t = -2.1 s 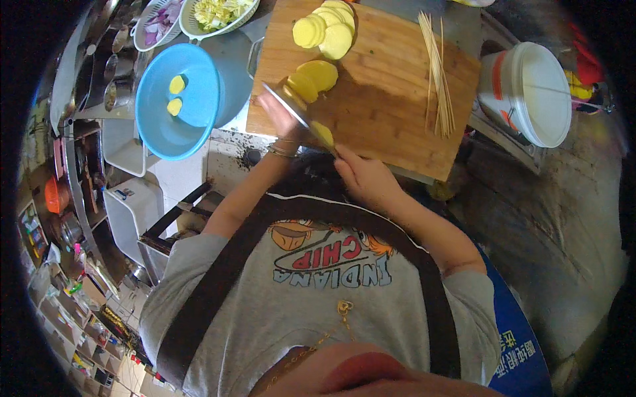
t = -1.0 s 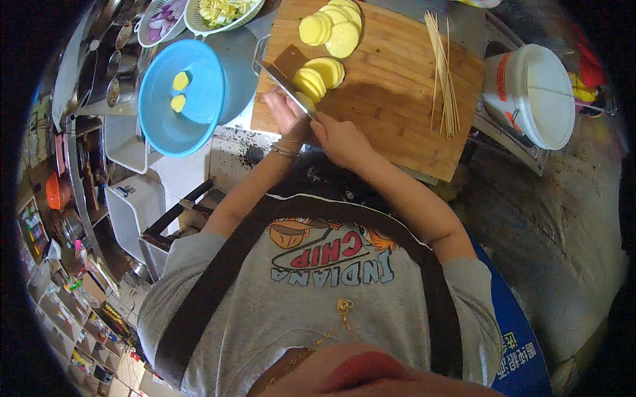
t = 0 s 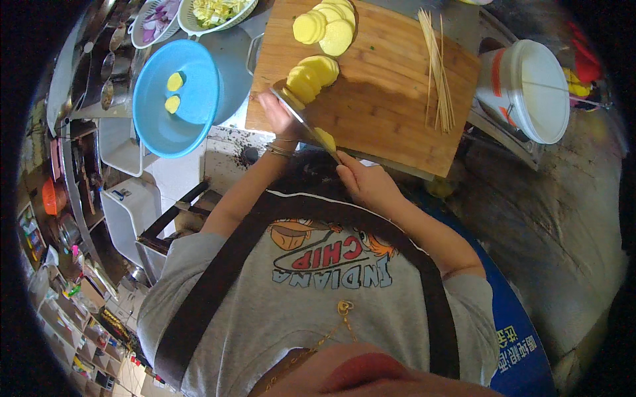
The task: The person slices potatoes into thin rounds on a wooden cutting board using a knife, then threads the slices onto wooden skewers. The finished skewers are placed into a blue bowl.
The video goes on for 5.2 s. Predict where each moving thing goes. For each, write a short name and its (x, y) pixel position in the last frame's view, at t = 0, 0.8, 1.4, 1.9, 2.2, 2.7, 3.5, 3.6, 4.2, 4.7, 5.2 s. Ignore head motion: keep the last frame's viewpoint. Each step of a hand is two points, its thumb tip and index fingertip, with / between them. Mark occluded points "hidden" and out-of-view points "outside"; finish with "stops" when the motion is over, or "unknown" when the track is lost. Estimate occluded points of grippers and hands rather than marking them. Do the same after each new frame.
cleaver with red handle: (307, 127) (282, 96) (285, 108) (349, 79) (393, 66) (383, 67) stops
partly sliced peeled potato: (289, 98) (285, 100) (286, 103) (278, 100) hidden hidden (279, 108) (279, 108) (289, 109) (157, 99) hidden
small potato end piece: (325, 139) hidden hidden hidden (400, 75) (395, 77) (395, 77) (389, 78) (355, 82) (184, 79) hidden
left hand: (290, 96)/(283, 89) (289, 105)/(279, 97) (291, 104)/(282, 100) (293, 101)/(278, 84) (307, 98)/(294, 75) (279, 91)/(262, 83) (317, 88)/(317, 78) (324, 102)/(327, 97) (292, 113)/(282, 104) (167, 94)/(159, 90) (170, 191)/(171, 188)
right hand: (337, 168)/(339, 154) (305, 124)/(307, 119) (314, 141)/(315, 135) (355, 113)/(361, 99) (391, 103)/(403, 89) (331, 97)/(334, 75) (337, 81)/(335, 76) (362, 81)/(366, 67) (348, 98)/(351, 87) (203, 83)/(202, 64) (298, 87)/(295, 83)

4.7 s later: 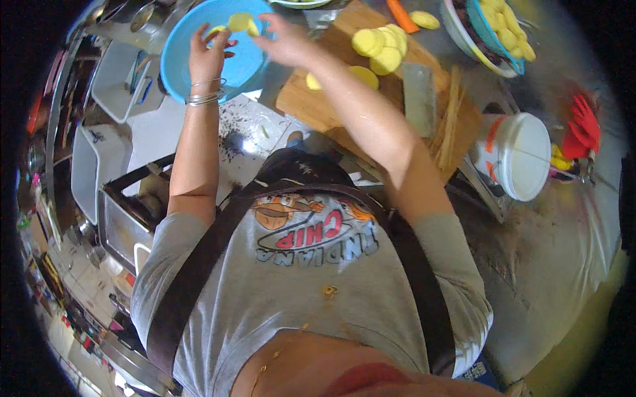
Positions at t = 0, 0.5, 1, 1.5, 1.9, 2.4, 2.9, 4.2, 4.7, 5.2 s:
cleaver with red handle: (419, 101) (419, 101) (419, 101) (419, 101) (419, 101) (419, 101) (423, 96) (393, 95) (352, 88) (350, 103)
peeled potato: (424, 20) (424, 20) (424, 20) (424, 20) (424, 20) (424, 20) (424, 20) (352, 37) (335, 77) (323, 80)
potato scrap: hidden (265, 129) (265, 129) (235, 116) (207, 104) hidden hidden hidden hidden hidden
left hand: (225, 34)/(215, 28) (166, 139)/(167, 136) (256, 214)/(248, 213) (257, 210)/(241, 207) (258, 203)/(245, 203) (226, 146)/(226, 127) (385, 98)/(386, 65) (350, 29)/(365, 26) (339, 78)/(331, 69) (333, 76)/(323, 68)
right hand: (262, 41)/(268, 25) (350, 84)/(346, 79) (280, 158)/(284, 158) (274, 131)/(273, 126) (203, 106)/(207, 97) (287, 132)/(291, 118) (404, 139)/(416, 124) (394, 142)/(391, 134) (347, 124)/(353, 114) (355, 148)/(359, 134)

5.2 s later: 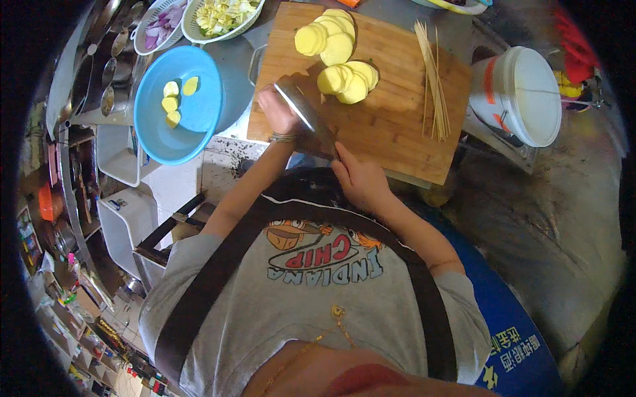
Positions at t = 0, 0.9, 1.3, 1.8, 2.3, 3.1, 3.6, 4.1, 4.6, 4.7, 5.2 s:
cleaver with red handle: (308, 121) (293, 90) (311, 116) (291, 94) (313, 120) (313, 128) (308, 124) (288, 99) (297, 120) (306, 135) (289, 114)
peeled potato: (286, 99) (289, 96) (287, 99) (289, 104) (288, 102) (287, 103) (289, 102) (283, 105) (283, 110) (287, 110) (282, 114)
left hand: (293, 93)/(279, 89) (288, 95)/(279, 91) (291, 92)/(280, 90) (285, 95)/(277, 93) (287, 95)/(279, 94) (292, 105)/(276, 96) (295, 104)/(280, 95) (292, 112)/(277, 105) (294, 114)/(278, 108) (296, 114)/(280, 108) (291, 116)/(278, 109)
right hand: (334, 162)/(337, 144) (319, 124)/(317, 116) (339, 158)/(338, 146) (319, 135)/(320, 126) (346, 169)/(346, 153) (342, 174)/(343, 158) (337, 167)/(338, 153) (315, 134)/(316, 127) (327, 157)/(327, 145) (339, 177)/(338, 160) (318, 148)/(319, 139)

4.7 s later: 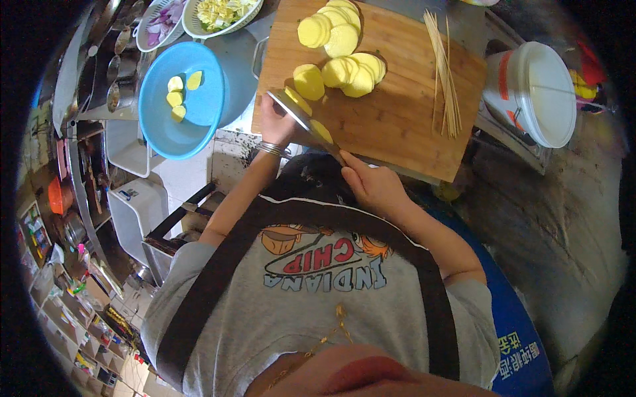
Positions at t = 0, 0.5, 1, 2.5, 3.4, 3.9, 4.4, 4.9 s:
cleaver with red handle: (306, 127) (291, 105) (307, 130) (287, 98) (305, 131) (293, 115) (302, 125) (284, 102)
right hand: (342, 169)/(342, 152) (322, 140)/(324, 130) (340, 174)/(341, 158) (309, 135)/(312, 124) (338, 180)/(339, 162) (318, 153)/(322, 140) (333, 169)/(334, 153) (308, 137)/(311, 129)

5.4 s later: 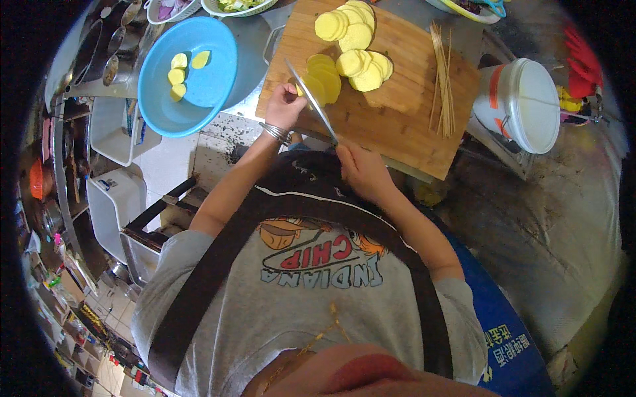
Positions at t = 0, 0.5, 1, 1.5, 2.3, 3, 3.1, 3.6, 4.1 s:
cleaver with red handle: (313, 103) (302, 92) (311, 73) (338, 74) (408, 43) stops
wooden skewer: hidden hidden hidden hidden hidden (449, 77) (453, 80) (377, 104) (343, 105)
left hand: (303, 97)/(294, 92) (304, 100)/(294, 94) (284, 93)/(281, 87) (301, 78)/(313, 66) (341, 100)/(337, 66) (308, 95)/(309, 71) (286, 77)/(275, 59) (323, 53)/(316, 41) (307, 37)/(306, 30)
right hand: (337, 147)/(335, 142) (323, 133)/(324, 126) (334, 108)/(330, 123) (379, 96)/(357, 114) (416, 80)/(423, 72) (451, 104)/(452, 107) (456, 115)/(456, 117) (388, 145)/(388, 135) (366, 163)/(365, 144)

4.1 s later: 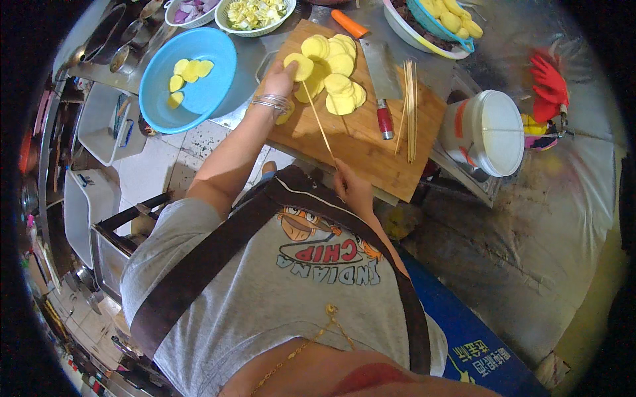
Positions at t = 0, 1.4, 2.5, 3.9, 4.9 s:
wooden skewer: (319, 124) (346, 125) (328, 130) (314, 139) (322, 140)
round potato slice: (298, 66) (350, 143) (335, 149) (319, 153) (326, 146)
round potato slice: hidden (277, 106) (318, 86) (310, 125) (312, 119)
round potato slice: hidden hidden hidden (286, 82) (296, 91)
left hand: (297, 62)/(297, 56) (277, 104)/(272, 85) (315, 85)/(312, 81) (286, 78)/(285, 79) (294, 92)/(296, 94)
right hand: (336, 178)/(336, 160) (353, 164)/(351, 166) (336, 173)/(340, 168) (328, 181)/(331, 181) (335, 172)/(341, 169)

